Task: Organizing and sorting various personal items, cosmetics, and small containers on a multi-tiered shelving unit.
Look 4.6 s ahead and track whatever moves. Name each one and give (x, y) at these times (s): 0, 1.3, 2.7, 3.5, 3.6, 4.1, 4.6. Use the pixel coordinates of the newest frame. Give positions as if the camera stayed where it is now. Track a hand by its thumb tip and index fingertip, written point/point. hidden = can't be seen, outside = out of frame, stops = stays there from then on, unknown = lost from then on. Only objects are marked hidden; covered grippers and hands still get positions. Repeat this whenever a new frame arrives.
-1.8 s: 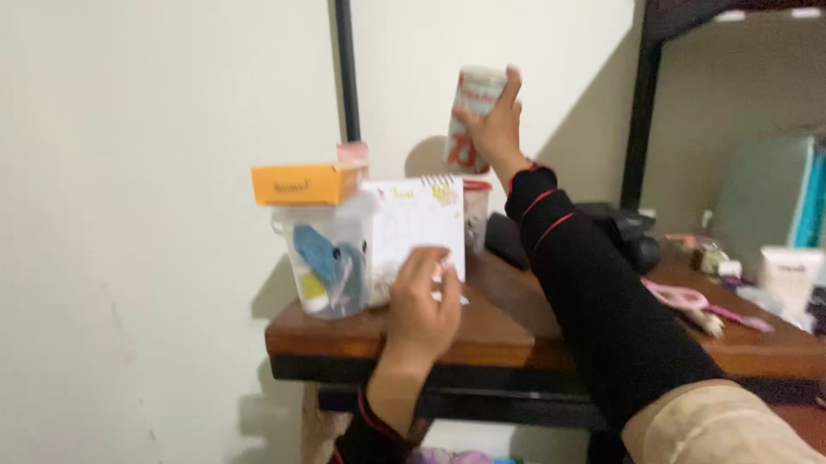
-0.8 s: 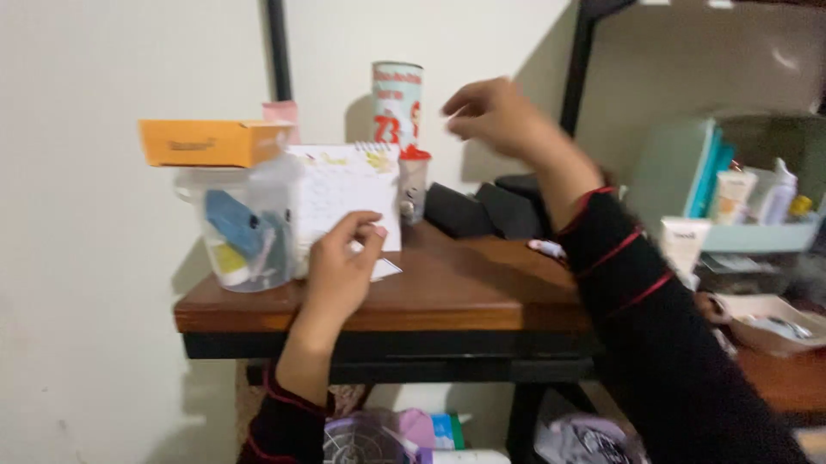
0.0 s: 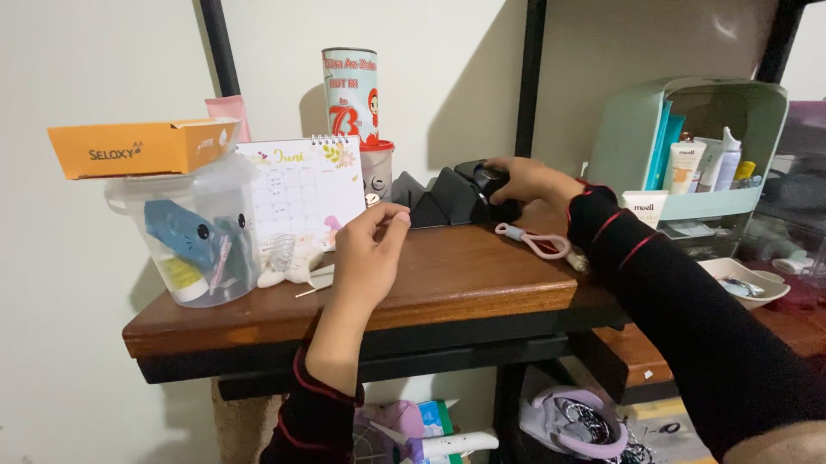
pink and cream looped cord bundle: (542, 245) (479, 244) (394, 261) (409, 335) stops
left hand: (404, 215)/(406, 215) (305, 205)/(322, 203) (391, 274)/(384, 242) outside/(400, 459) outside outside outside
right hand: (496, 204)/(490, 164) (480, 261)/(477, 249) (409, 212)/(417, 212) outside/(481, 452) outside outside outside

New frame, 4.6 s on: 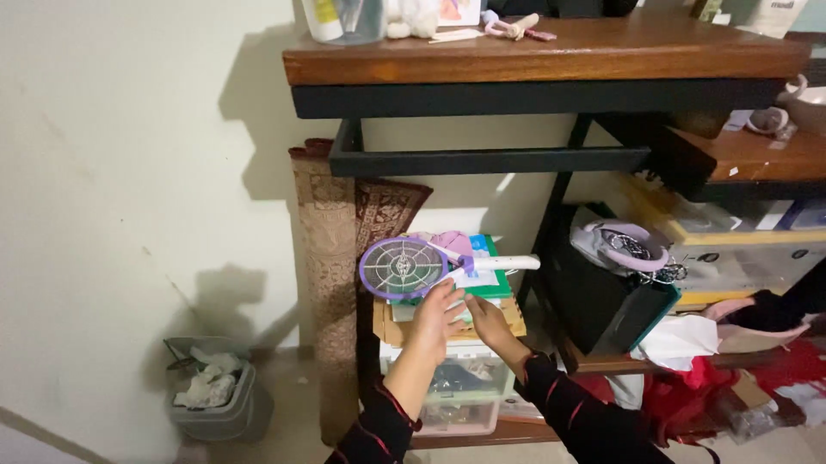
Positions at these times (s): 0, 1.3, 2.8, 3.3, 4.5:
purple and white mosquito racket: (436, 267) (449, 270) (418, 123) (420, 144) (420, 144)
left hand: (444, 289)/(453, 284) (465, 305)/(469, 306) (453, 301)/(458, 301) (392, 226)/(420, 224) (398, 260)/(410, 261)
right hand: (470, 296)/(468, 296) (515, 271)/(506, 251) (488, 151)/(504, 119) (443, 220)/(447, 189) (434, 279)/(435, 278)

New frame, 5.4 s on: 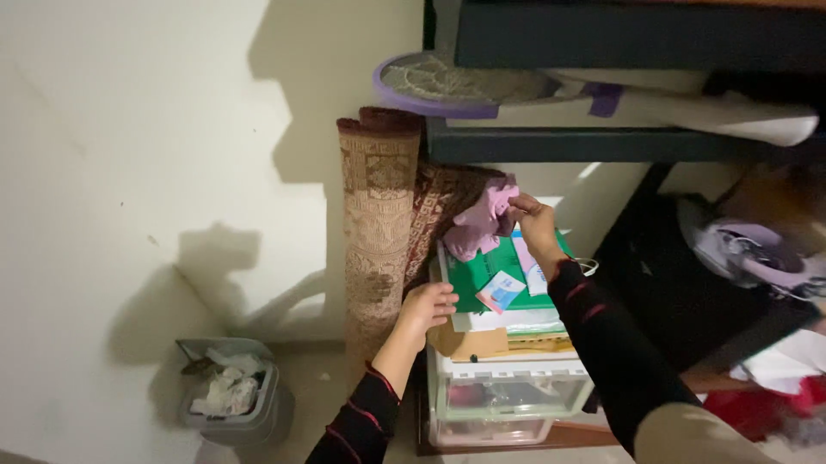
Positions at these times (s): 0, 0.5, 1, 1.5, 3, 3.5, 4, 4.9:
pink cloth garment: (483, 219) (468, 300) (438, 362) (461, 315) (484, 328) (431, 344) (414, 312) outside
left hand: (440, 285)/(452, 289) (440, 271)/(460, 268) (446, 310)/(448, 303) (434, 285)/(431, 281) (466, 288)/(459, 240) (447, 279)/(441, 254) (382, 281)/(379, 276) outside
right hand: (509, 209)/(505, 206) (502, 273)/(500, 252) (497, 308)/(494, 309) (536, 272)/(530, 274) (506, 305)/(490, 288) (497, 300)/(491, 291) (429, 261)/(426, 251) outside

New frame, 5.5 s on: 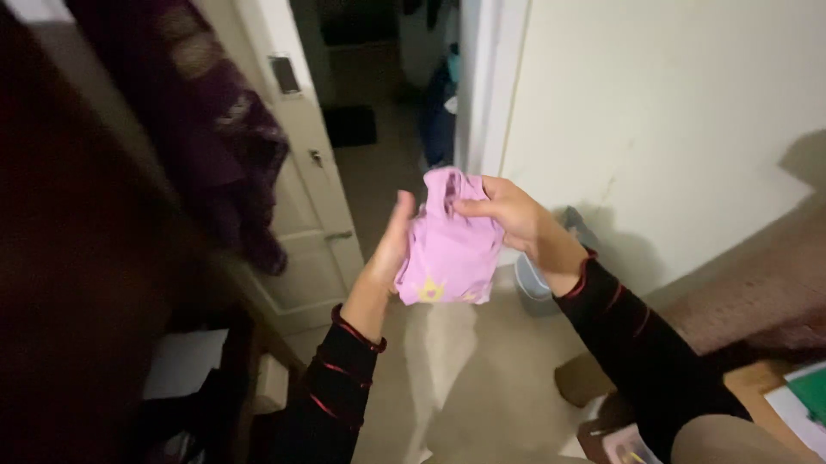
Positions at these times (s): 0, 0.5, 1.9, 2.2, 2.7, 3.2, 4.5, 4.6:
pink cloth garment: (449, 245) (376, 267) hidden hidden hidden hidden hidden hidden
left hand: (406, 199)/(466, 217) (388, 280)/(378, 252) (241, 407)/(254, 392) (463, 277)/(467, 269) outside outside outside outside
right hand: (456, 204)/(440, 202) (386, 263)/(400, 171) (536, 349)/(525, 338) (620, 317)/(608, 312) outside outside outside outside

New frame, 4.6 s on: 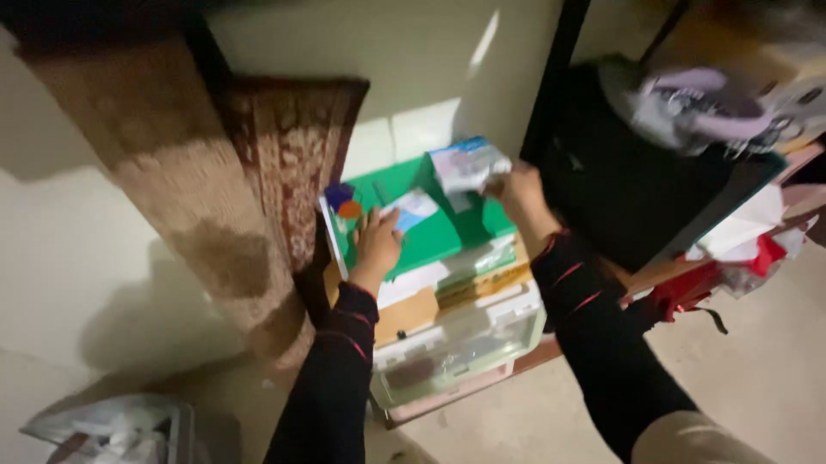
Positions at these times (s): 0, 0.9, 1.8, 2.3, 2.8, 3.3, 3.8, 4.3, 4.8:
pack of baby wipes: (469, 169) (458, 199) (434, 208) stops
small pink and blue sachet: (412, 210) hidden hidden hidden (395, 162) stops
green folder: (426, 217) (458, 200) (461, 186) (465, 177) (442, 207) (429, 201) (429, 201) (429, 201) (438, 188)
white paper sheets: (419, 277) (419, 277) (419, 277) (419, 277) (419, 277) (419, 277) (419, 277) (419, 277) (446, 238)
small plain brown envelope: (404, 316) (404, 316) (404, 316) (404, 316) (404, 316) (404, 316) (404, 316) (404, 316) (403, 285)
large brown envelope with striped edge: (480, 284) (480, 284) (480, 284) (480, 284) (480, 284) (480, 284) (460, 281) (461, 285) (455, 289)
left hand: (399, 235)/(397, 209) (449, 244)/(447, 190) (441, 216)/(441, 181) (427, 211)/(428, 174) (443, 265)/(437, 222) (414, 282)/(403, 260) (347, 281)/(344, 294) (351, 277)/(348, 279) (382, 244)/(372, 218)
right hand: (495, 171)/(491, 163) (484, 218)/(468, 174) (427, 247)/(414, 233) (487, 246)/(485, 238) (487, 255)/(482, 244) (479, 254)/(481, 215) (525, 217)/(528, 219) (528, 227)/(534, 221) (410, 309)/(391, 296)

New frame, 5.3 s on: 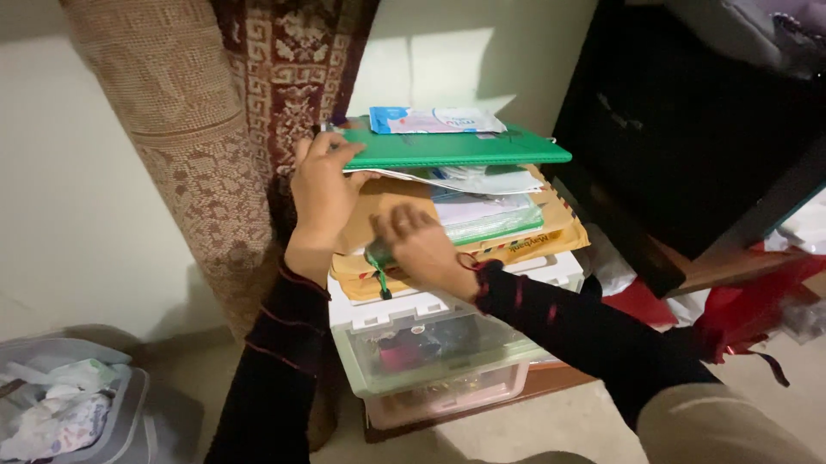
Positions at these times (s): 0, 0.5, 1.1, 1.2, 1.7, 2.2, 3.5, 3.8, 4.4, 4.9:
green folder: (445, 143) (431, 184) (432, 179) (433, 178) (424, 191) stops
white paper sheets: (452, 179) (427, 245) stops
lilac padded headband: hidden hidden hidden hidden (798, 57) (798, 57) (756, 72) (762, 16) (707, 81) (731, 56)
left hand: (374, 177)/(364, 148) (344, 230)/(344, 214) (347, 177)/(331, 197) (347, 177)/(332, 199) (319, 238)/(338, 232) (359, 246)/(304, 229) (734, 189)/(729, 172) (753, 150)/(747, 129) (802, 124)/(775, 108) outside/(795, 43)
right hand: (388, 274)/(382, 212) (504, 144)/(506, 140) (513, 139)/(527, 152) (509, 138)/(522, 141) (550, 187)/(536, 191) (598, 230)/(616, 211) outside outside outside outside

